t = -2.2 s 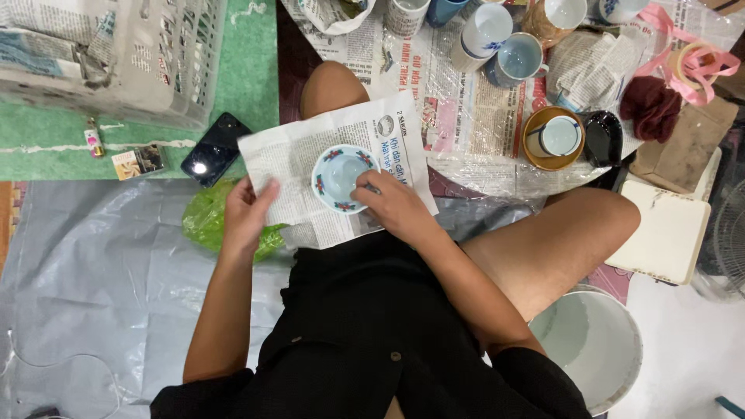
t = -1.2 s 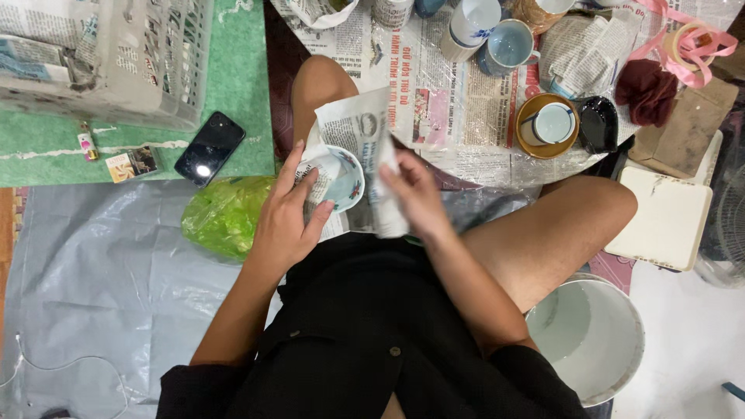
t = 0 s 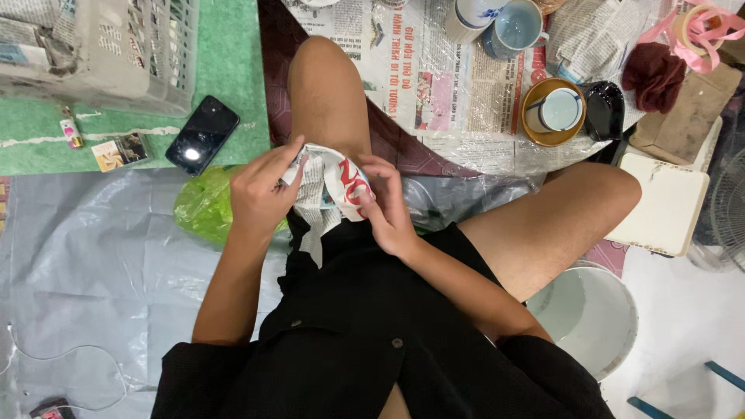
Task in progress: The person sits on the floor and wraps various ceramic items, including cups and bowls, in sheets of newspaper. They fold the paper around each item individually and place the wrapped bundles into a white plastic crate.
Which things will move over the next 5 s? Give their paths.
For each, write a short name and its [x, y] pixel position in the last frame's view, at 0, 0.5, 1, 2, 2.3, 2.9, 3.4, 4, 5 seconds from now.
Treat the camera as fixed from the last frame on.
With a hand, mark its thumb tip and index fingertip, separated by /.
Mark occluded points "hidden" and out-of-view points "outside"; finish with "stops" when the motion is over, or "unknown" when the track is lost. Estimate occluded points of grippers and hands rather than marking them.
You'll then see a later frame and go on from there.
newspaper sheet with red and blue print: [326, 190] [327, 198] [316, 202] [314, 170] [319, 164] [315, 154] [313, 164] [324, 147] [376, 5]
left hand: [302, 161]/[299, 141] [302, 191]/[305, 183] [311, 168]/[304, 155] [350, 240]/[339, 190] [346, 218]/[343, 188] [334, 179]/[328, 171] [320, 201]/[327, 178] [318, 177]/[320, 167] [377, 37]/[379, 30]
right hand: [358, 195]/[367, 168] [338, 191]/[356, 190] [321, 181]/[304, 147] [336, 150]/[327, 131] [342, 150]/[334, 131] [338, 161]/[332, 130] [338, 176]/[322, 144] [341, 178]/[330, 136] [422, 147]/[415, 125]

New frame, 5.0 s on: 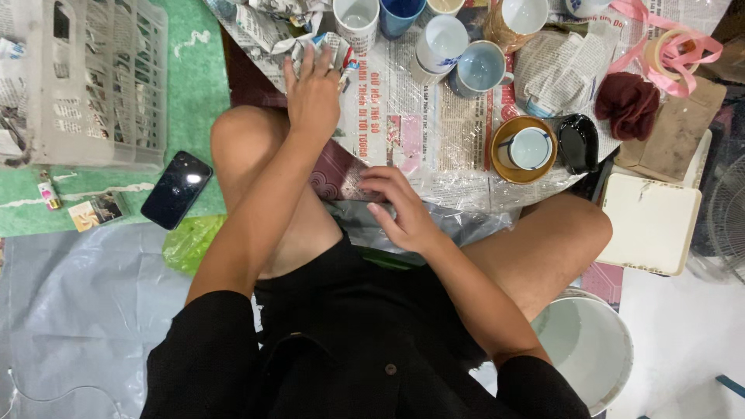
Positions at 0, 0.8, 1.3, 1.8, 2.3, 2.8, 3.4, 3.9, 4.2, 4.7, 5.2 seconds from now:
newspaper sheet with red and blue print: [326, 56] [330, 95] stops
newspaper sheet with long blue headlines: hidden hidden hidden outside [231, 181] [434, 208] [419, 240] [429, 200] [431, 191] [423, 183] [417, 216]
left hand: [331, 86]/[333, 79] [216, 222]/[225, 198] [28, 129]/outside outside [236, 240]/[235, 233] [433, 272]/[439, 232] [425, 242]/[429, 188] [392, 182]/[390, 154] [376, 165]/[368, 136] [366, 157]/[353, 132] [372, 182]/[386, 186]
right hand: [372, 205]/[362, 184] [257, 271]/[234, 245] [207, 280]/[191, 260] [220, 256]/[211, 235] [322, 244]/[309, 198] [461, 211]/[444, 213] [430, 213]/[423, 213] [498, 194]/[490, 194] [515, 191]/[505, 194] [512, 191]/[501, 195] [518, 207]/[502, 183]

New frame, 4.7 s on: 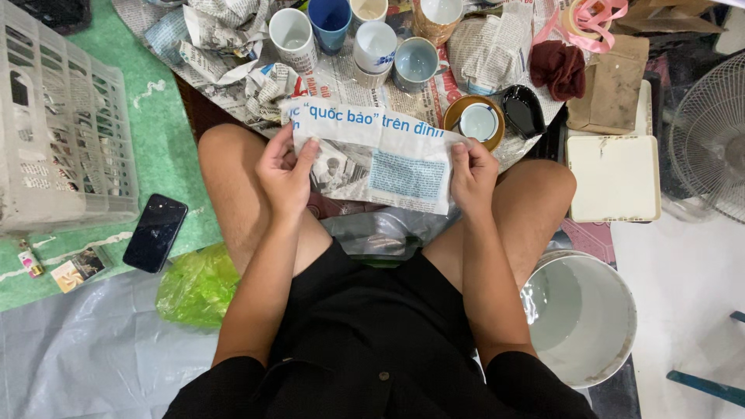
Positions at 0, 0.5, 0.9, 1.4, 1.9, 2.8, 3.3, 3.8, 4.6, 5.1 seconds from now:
newspaper sheet with long blue headlines: [372, 156] [370, 185] [357, 225] [365, 212] [302, 238] [245, 242] [248, 234] [247, 236] [241, 247] [238, 243]
small white cup with blue stripe: [477, 122] [477, 122] [477, 122] [477, 122] [477, 122] [477, 122] [474, 113] [474, 107] [262, 254] [256, 256]
left hand: [312, 143]/[296, 123] [320, 163]/[332, 162] [364, 187]/[364, 183] [344, 173]/[350, 168] [216, 199]/[236, 194] [328, 253]/[301, 210] [329, 246]/[307, 210] [328, 245]/[309, 211] [310, 303]/[306, 281] [201, 263]/[186, 253]
right hand: [457, 144]/[450, 151] [457, 151]/[439, 135] [368, 203]/[372, 184] [385, 180]/[385, 184] [398, 165]/[385, 165] [412, 140]/[422, 120] [453, 128]/[468, 123] [479, 108]/[494, 91] [279, 274]/[235, 237] [279, 276]/[227, 236]

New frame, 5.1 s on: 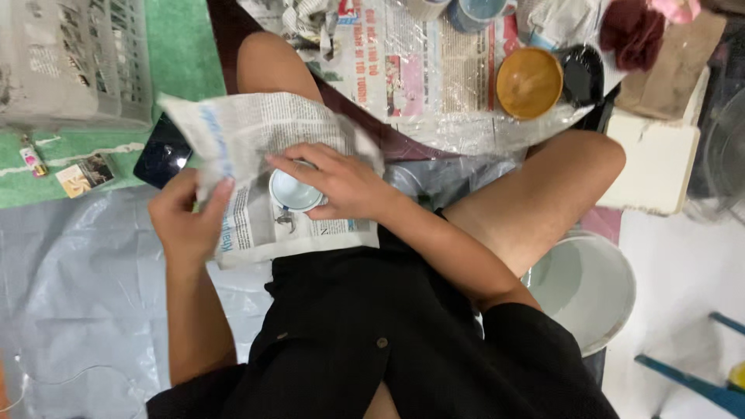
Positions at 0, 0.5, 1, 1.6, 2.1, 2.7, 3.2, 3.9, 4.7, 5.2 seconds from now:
newspaper sheet with long blue headlines: [274, 169] [350, 173] [343, 171] [321, 176] [290, 208] [283, 215] [278, 229] [280, 200] [389, 59] [398, 13]
small white cup with blue stripe: [296, 186] [318, 190] [318, 195] hidden hidden hidden hidden hidden hidden hidden
left hand: [233, 181]/[219, 167] [319, 204]/[308, 174] [320, 210]/[305, 179] [315, 208]/[294, 172] [276, 190]/[267, 139] [284, 186]/[290, 169] [266, 212]/[255, 189] [303, 239]/[289, 203] [392, 97]/[395, 83] [400, 43]/[406, 34]
right hand: [310, 213]/[270, 157] [434, 225]/[450, 200] [469, 199]/[475, 184] [334, 172]/[330, 159] [317, 238]/[304, 200] [305, 219]/[306, 208] [295, 211]/[264, 158] [296, 201]/[271, 149] [486, 109]/[485, 61] [443, 125]/[438, 97]

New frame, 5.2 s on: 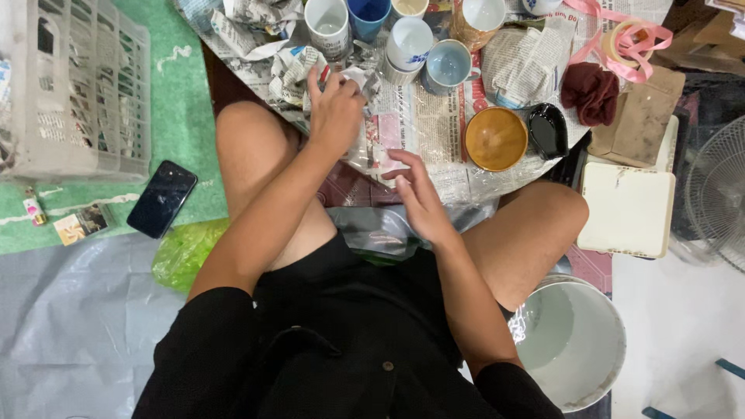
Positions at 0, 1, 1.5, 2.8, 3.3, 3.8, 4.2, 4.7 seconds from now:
newspaper sheet with long blue headlines: [355, 84] [354, 101] stops
newspaper sheet with photo and red logo: hidden hidden hidden outside [410, 178] [400, 161] stops
left hand: [358, 108]/[364, 101] outside [21, 140]/[18, 130] [54, 169]/[15, 182] [385, 221]/[391, 208] [398, 194]/[399, 169] [398, 199]/[399, 182] [388, 180]/[387, 175]
right hand: [397, 180]/[391, 155] [200, 312]/[172, 287] [184, 316]/[165, 295] [284, 265]/[272, 249] [385, 216]/[433, 169] [411, 181]/[419, 182] [402, 187]/[407, 187] [416, 186]/[416, 192]

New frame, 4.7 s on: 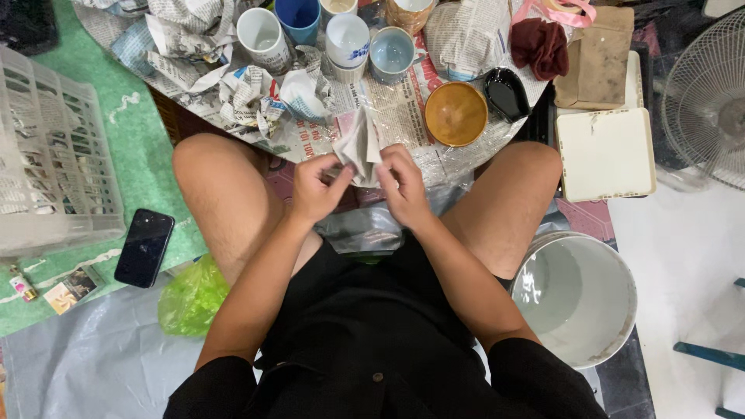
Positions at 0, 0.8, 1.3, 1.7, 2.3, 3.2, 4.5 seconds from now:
newspaper sheet with photo and red logo: [357, 145] [279, 172] [229, 244] [258, 243] [264, 238] [240, 268] [220, 254]
amber brown bowl: [455, 113] [455, 113] [455, 113] [455, 113] [453, 101] [275, 223] [247, 248]
left hand: [351, 168]/[349, 163] [183, 179]/[185, 175] [222, 255]/[138, 257] [289, 273]/[288, 225] [310, 251]/[280, 213] [316, 269]/[271, 231] [181, 271]/[179, 262]
right hand: [379, 167]/[381, 173] [408, 184]/[404, 187] [336, 221]/[316, 223] [376, 166]/[371, 141] [443, 121]/[450, 119] [295, 267]/[300, 259] [285, 272]/[264, 275]

